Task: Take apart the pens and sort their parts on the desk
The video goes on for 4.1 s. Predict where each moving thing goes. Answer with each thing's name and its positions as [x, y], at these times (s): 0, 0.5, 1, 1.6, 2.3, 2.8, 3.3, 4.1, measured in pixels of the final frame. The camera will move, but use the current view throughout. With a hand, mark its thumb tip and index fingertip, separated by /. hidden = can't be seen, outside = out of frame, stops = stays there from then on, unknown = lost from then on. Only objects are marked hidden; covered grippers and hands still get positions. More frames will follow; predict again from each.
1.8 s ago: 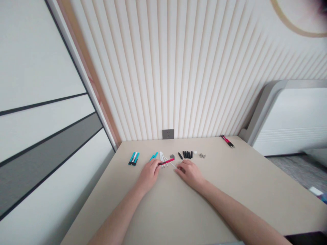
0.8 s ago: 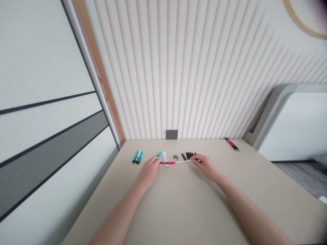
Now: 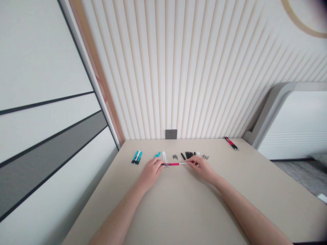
red pen barrel: [171, 164] [173, 165] [172, 165] [171, 165] [171, 166] [170, 166] [162, 157] [163, 159]
white ink refill: [182, 163] [182, 165] [181, 165] [181, 165] [180, 166] [182, 168] [174, 155] [175, 158]
left hand: [163, 166]/[166, 165] [165, 167]/[168, 166] [164, 167]/[165, 167] [163, 166]/[166, 165] [163, 167]/[167, 166] [163, 167]/[166, 166] [155, 161]/[159, 159] [156, 161]/[159, 159]
right hand: [189, 163]/[186, 164] [185, 165]/[184, 168] [185, 165]/[183, 168] [185, 164]/[185, 171] [183, 167]/[181, 168] [200, 155]/[196, 153] [179, 161]/[176, 160] [185, 166]/[182, 168]

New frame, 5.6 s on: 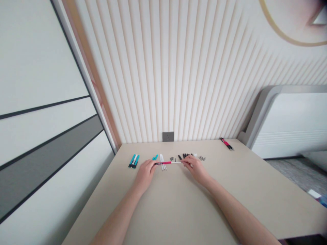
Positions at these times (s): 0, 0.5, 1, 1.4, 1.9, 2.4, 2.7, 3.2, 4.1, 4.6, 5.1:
small metal spring: [180, 162] [180, 162] [180, 164] [180, 164] [176, 157] [175, 157] [175, 157] [176, 157] hidden hidden hidden
right hand: [185, 163]/[181, 164] [184, 163]/[181, 164] [183, 164]/[179, 164] [181, 163]/[179, 161] [183, 160]/[182, 161] [182, 159]/[180, 159] [188, 158]/[183, 156] [187, 159]/[183, 157] [183, 163]/[178, 161] [182, 163]/[180, 159] [181, 164]/[179, 163]

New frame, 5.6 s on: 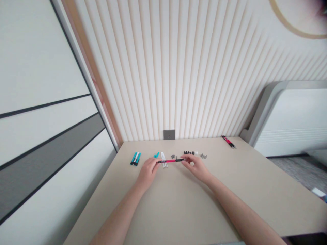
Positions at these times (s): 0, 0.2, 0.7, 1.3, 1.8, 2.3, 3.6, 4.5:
right hand: [183, 161]/[181, 159] [183, 161]/[181, 162] [182, 163]/[180, 160] [182, 161]/[181, 167] [183, 161]/[184, 170] [182, 163]/[180, 161] [202, 154]/[200, 153] [195, 152]/[194, 153]

